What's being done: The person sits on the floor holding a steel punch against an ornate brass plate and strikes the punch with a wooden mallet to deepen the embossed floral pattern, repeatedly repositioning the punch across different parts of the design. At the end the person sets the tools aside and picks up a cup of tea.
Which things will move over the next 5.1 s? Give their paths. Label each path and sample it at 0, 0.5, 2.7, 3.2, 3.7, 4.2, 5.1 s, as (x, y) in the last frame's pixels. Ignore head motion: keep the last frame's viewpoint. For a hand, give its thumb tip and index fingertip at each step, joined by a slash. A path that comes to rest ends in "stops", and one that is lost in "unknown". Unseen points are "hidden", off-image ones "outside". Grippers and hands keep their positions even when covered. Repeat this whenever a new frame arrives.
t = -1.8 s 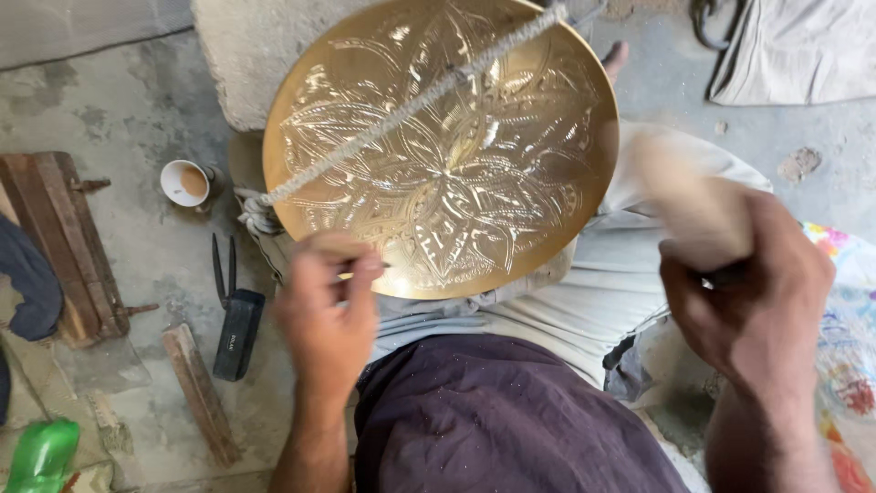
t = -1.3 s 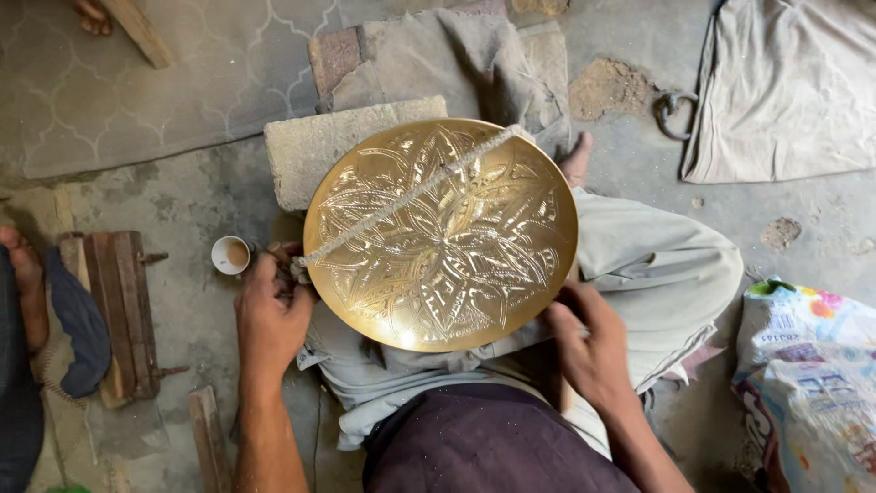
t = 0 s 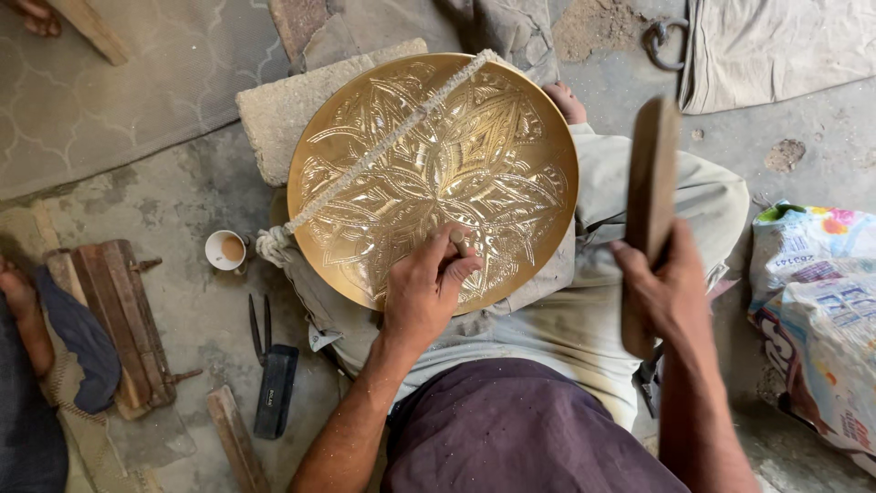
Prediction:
steel punch: (458, 244) (468, 247) (478, 251) (475, 257) (470, 254) (466, 259) (435, 253)
wooden mallet: (649, 226) (609, 177) hidden hidden hidden (558, 230) (485, 178)
left hand: (477, 259)/(464, 232) (483, 268)/(474, 239) (492, 277)/(480, 240) (490, 276)/(478, 242) (485, 275)/(470, 245) (478, 270)/(460, 251) (458, 257)/(444, 258)
right hand: (617, 246)/(639, 228) (643, 233)/(646, 187) unknown

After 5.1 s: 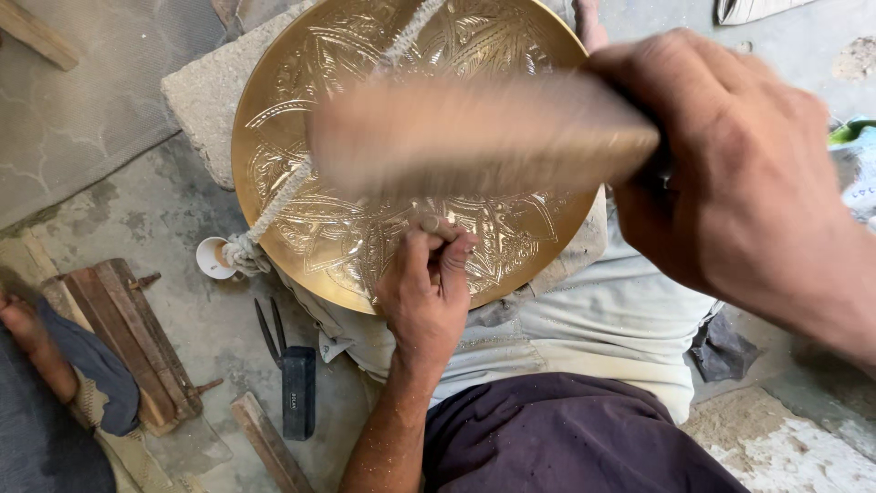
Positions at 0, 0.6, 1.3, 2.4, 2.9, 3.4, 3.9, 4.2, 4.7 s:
steel punch: (443, 236) (454, 231) (549, 259) (449, 228) (482, 229) (522, 232) (491, 226) (510, 224) (526, 232)
wooden mallet: (493, 134) (547, 148) (671, 248) (674, 149) (628, 188) (737, 187) (766, 166) (755, 178) (633, 221)
left hand: (472, 237)/(455, 240) (485, 245)/(467, 232) (519, 254)/(547, 242) (481, 244)/(458, 218) (499, 253)/(485, 220) (492, 246)/(519, 218) (504, 253)/(492, 215) (508, 248)/(508, 213) (500, 247)/(519, 226)
right hand: (624, 137)/(592, 77) (666, 155)/(632, 92) (686, 286)/(707, 255) (727, 182)/(725, 148) (717, 196)/(665, 146) (703, 232)/(709, 189) (726, 214)/(719, 169) (713, 229)/(715, 187) (692, 238)/(707, 208)

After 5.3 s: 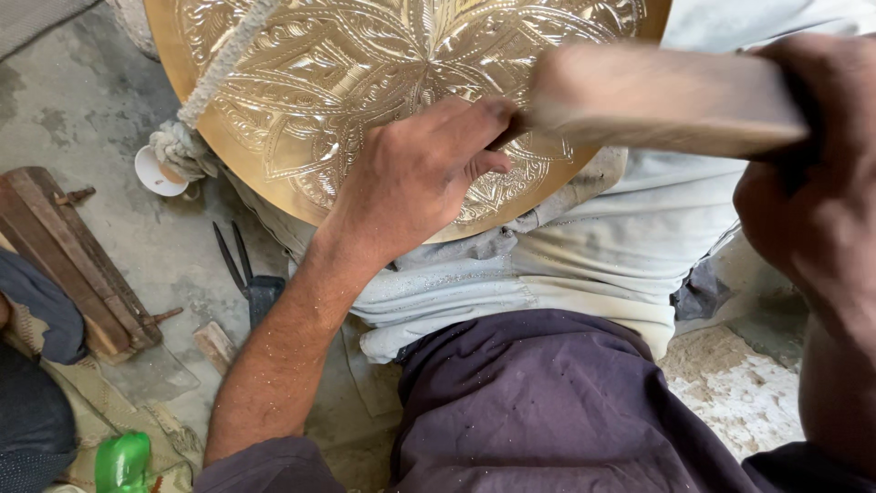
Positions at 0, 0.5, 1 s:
steel punch: (506, 133) (543, 141) (527, 140)
wooden mallet: (673, 100) (753, 114) (709, 102)
left hand: (507, 157)/(515, 114) (510, 162)/(534, 133) (502, 159)/(513, 130)
right hand: (758, 135)/(770, 84) (732, 176)/(776, 118) (754, 162)/(771, 109)

